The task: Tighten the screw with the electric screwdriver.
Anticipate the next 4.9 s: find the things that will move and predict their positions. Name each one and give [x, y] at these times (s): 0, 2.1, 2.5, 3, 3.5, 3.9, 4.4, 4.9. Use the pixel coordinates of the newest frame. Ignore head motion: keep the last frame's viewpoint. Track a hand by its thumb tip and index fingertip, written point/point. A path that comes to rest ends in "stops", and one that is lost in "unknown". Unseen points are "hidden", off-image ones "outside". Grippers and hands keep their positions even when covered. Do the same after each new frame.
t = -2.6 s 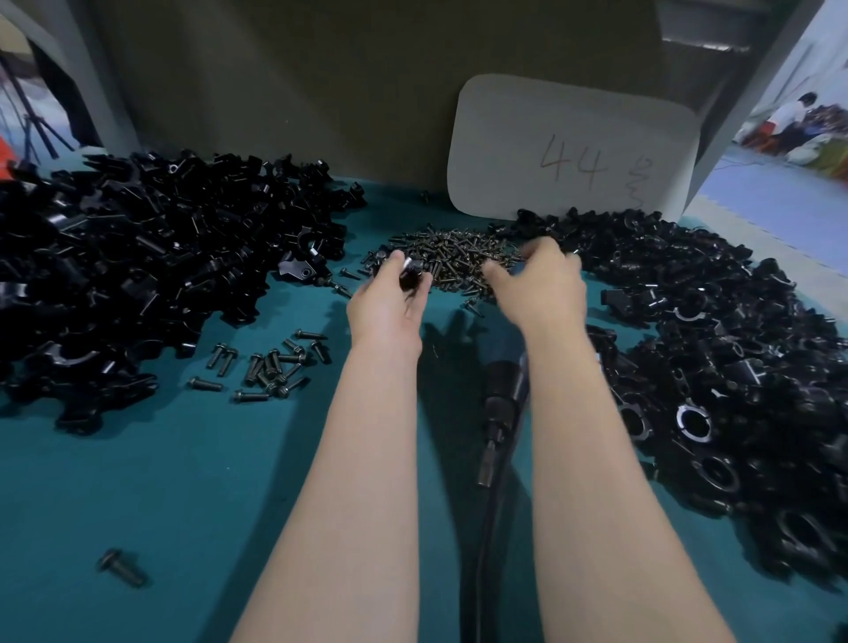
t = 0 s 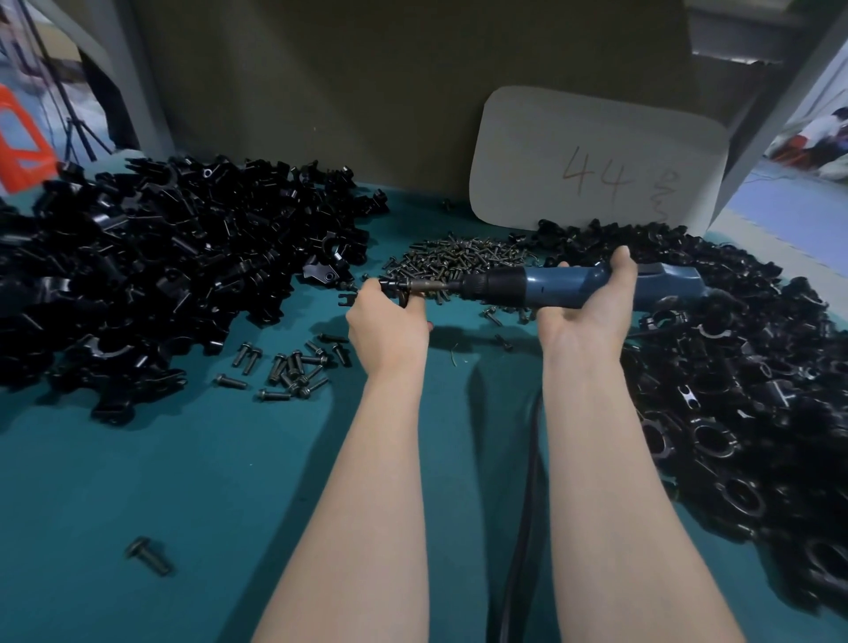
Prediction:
blue electric screwdriver: [556, 285] [601, 242] [603, 249] [618, 245] [611, 245] [609, 235] [604, 221] [598, 217]
black metal clamp: [390, 289] [400, 290] [406, 302] [391, 279] stops
left hand: [406, 293]/[397, 294] [424, 287]/[405, 299] [433, 306]/[412, 314] [403, 263]/[384, 277] [414, 271]/[411, 277] [411, 267]/[412, 277] [404, 269]/[406, 282] [401, 270]/[402, 283]
right hand: [604, 248]/[596, 264] [620, 206]/[627, 216] [631, 202]/[625, 207] [654, 196]/[655, 206] [643, 194]/[649, 210] [627, 191]/[639, 201] [608, 181]/[636, 184] [595, 180]/[627, 181]

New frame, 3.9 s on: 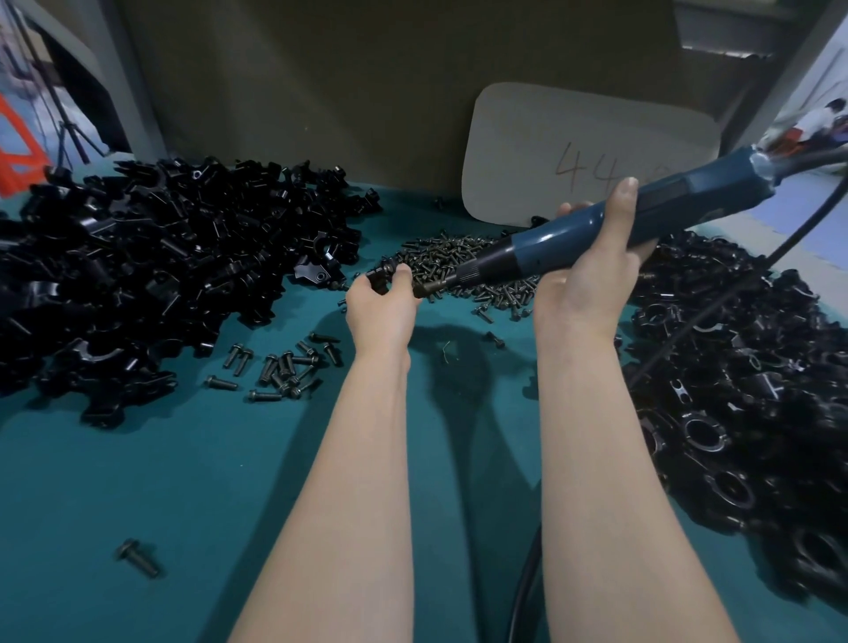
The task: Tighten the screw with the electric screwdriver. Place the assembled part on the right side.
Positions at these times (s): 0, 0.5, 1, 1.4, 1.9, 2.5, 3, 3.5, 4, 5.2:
blue electric screwdriver: [594, 231] [587, 216] [581, 213] [579, 212] [573, 202] [600, 251] [550, 311] [556, 311] [563, 310] [563, 310]
black metal clamp: [387, 280] [383, 279] [382, 280] [381, 282] [380, 282] [394, 268] [450, 270] [581, 269] hidden hidden
left hand: [402, 266]/[402, 276] [395, 268]/[397, 281] [392, 269]/[393, 282] [391, 270]/[392, 282] [387, 272]/[389, 282] [416, 268]/[404, 229] [469, 275]/[451, 250] [591, 277]/[598, 237] [753, 364]/[767, 364] [447, 163]/[468, 201]
right hand: [613, 186]/[627, 196] [594, 177]/[622, 180] [580, 176]/[614, 177] [574, 176]/[610, 176] [560, 168]/[576, 155] [635, 171]/[600, 203] [528, 295]/[575, 263] [604, 240]/[588, 248] [838, 312]/[819, 284] [487, 190]/[493, 174]

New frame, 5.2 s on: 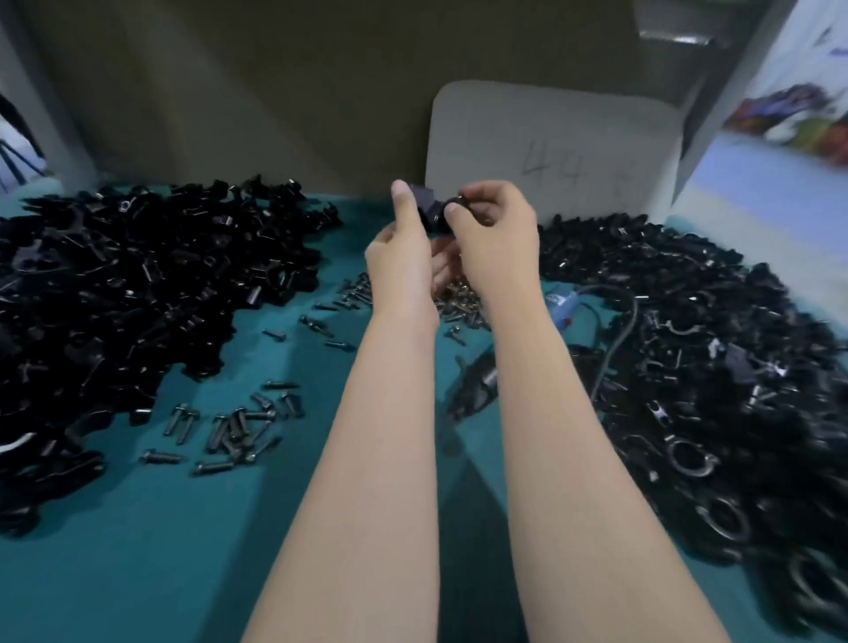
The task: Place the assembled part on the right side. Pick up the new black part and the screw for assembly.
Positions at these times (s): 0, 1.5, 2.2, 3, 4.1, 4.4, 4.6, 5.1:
black metal clamp: [435, 211] [528, 231] [414, 282] [421, 290] [449, 276] [450, 275] [448, 274] [423, 292]
left hand: [404, 183]/[430, 222] [513, 243]/[517, 235] [391, 299]/[402, 266] [434, 289]/[440, 278] [471, 294]/[454, 254] [472, 292]/[450, 252] [468, 290]/[456, 262] [442, 303]/[419, 269]
right hand: [450, 210]/[456, 193] [548, 230]/[572, 218] [449, 278]/[434, 261] [428, 310]/[414, 256] [469, 265]/[429, 291] [469, 264]/[447, 287] [468, 264]/[436, 288] [427, 284]/[430, 271]

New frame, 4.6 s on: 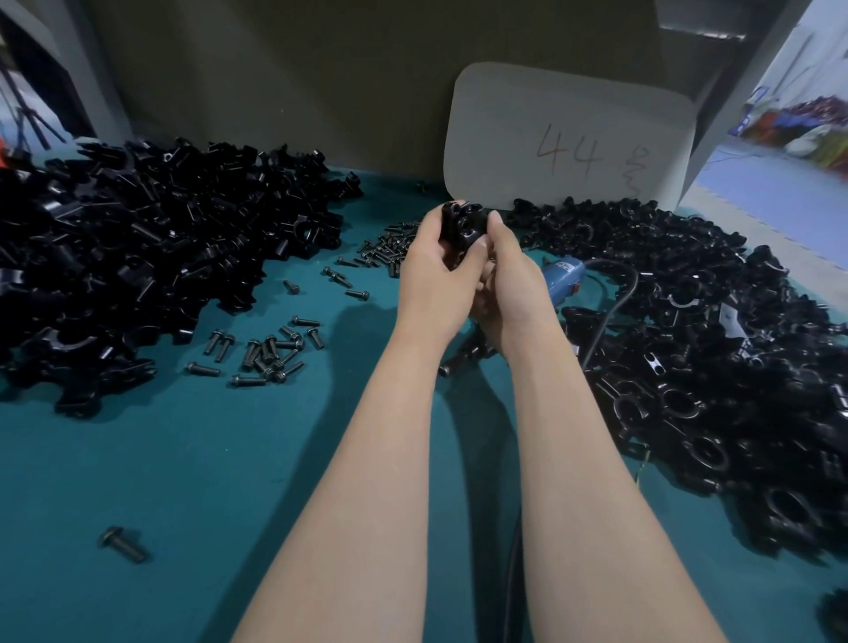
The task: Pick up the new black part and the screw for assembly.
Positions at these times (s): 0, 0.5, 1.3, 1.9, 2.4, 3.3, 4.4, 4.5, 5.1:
black metal clamp: [464, 225] [439, 243] [437, 246] [328, 225] [420, 262] [433, 265] [396, 266] stops
left hand: [481, 240]/[472, 215] [456, 254]/[437, 223] [448, 249]/[448, 235] [347, 208]/[343, 215] [442, 251]/[410, 250] [449, 263]/[427, 269] [395, 246]/[400, 256] [393, 247]/[401, 258] [402, 248]/[410, 262]
right hand: [482, 217]/[451, 239] [444, 233]/[447, 224] [438, 232]/[444, 225] [373, 278]/[367, 293] [448, 239]/[442, 238] [447, 239]/[447, 239] [461, 292]/[462, 281] [458, 293]/[458, 285] [472, 299]/[469, 295]

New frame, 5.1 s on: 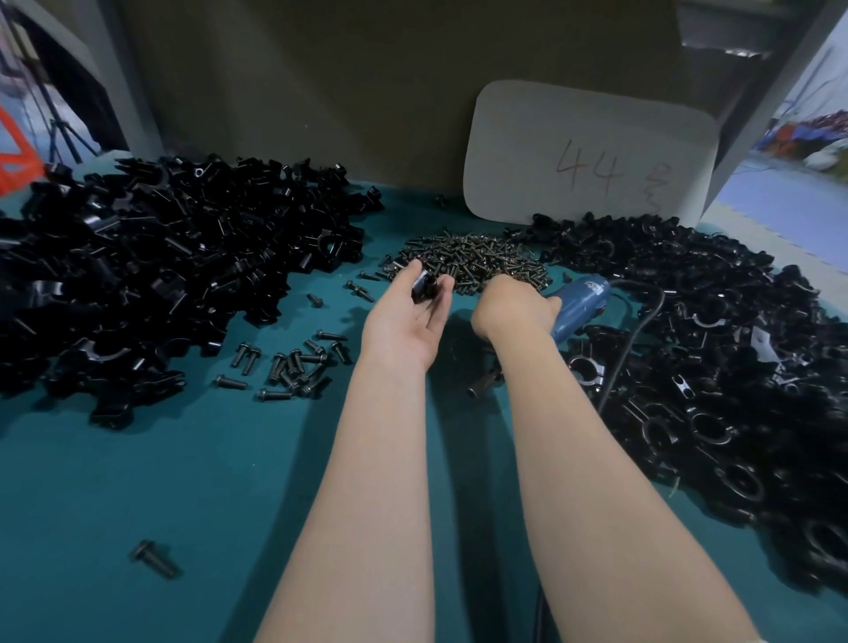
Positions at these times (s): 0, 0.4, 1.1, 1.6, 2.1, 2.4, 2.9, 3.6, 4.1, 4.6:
black metal clamp: [421, 286] [424, 286] [424, 271] [411, 268] [419, 268] [422, 267] [426, 270] [422, 273] [448, 275] [460, 279]
small metal screw: hidden [475, 264] [449, 283] [441, 279] hidden hidden hidden hidden hidden hidden
left hand: [427, 264]/[435, 279] [425, 265]/[430, 281] [442, 261]/[439, 266] [432, 258]/[427, 261] [444, 258]/[435, 261] [443, 247]/[439, 261] [449, 253]/[444, 264] [440, 260]/[444, 272] [467, 259]/[435, 268] [484, 270]/[447, 275]
right hand: [494, 315]/[491, 311] [480, 255]/[476, 258] [456, 288]/[460, 286] [443, 270]/[447, 274] [458, 256]/[457, 298] [465, 272]/[453, 265] [460, 268]/[450, 274] [469, 245]/[464, 251] [469, 254]/[468, 253] [477, 242]/[486, 272]

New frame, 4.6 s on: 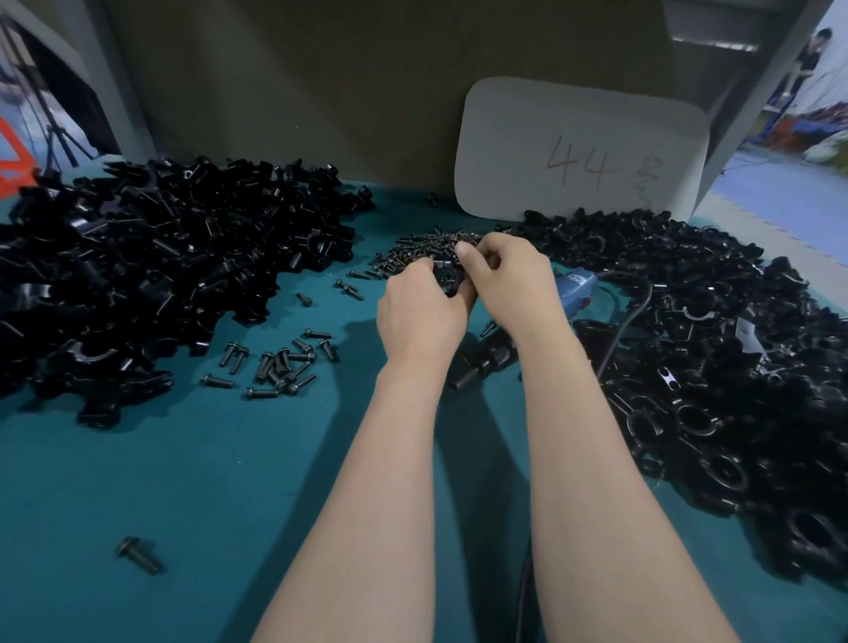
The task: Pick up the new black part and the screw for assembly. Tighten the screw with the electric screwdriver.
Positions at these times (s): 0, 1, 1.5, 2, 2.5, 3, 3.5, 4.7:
blue electric screwdriver: [563, 298] [542, 279] [580, 241] [586, 261] [587, 267] [585, 265] [580, 265] [585, 240]
black metal clamp: [447, 276] [418, 286] [407, 285] [409, 289] [415, 291] [414, 293] [412, 293] [405, 300]
left hand: [469, 266]/[434, 272] [430, 270]/[423, 281] [424, 277]/[416, 296] [421, 291]/[404, 308] [428, 296]/[404, 311] [427, 298]/[403, 311] [426, 298]/[402, 311] [429, 303]/[407, 320]
right hand: [461, 239]/[471, 268] [526, 259]/[557, 269] [589, 196]/[578, 211] [635, 205]/[610, 244] [625, 225]/[611, 253] [617, 226]/[609, 252] [609, 225]/[604, 249] [609, 192]/[594, 196]

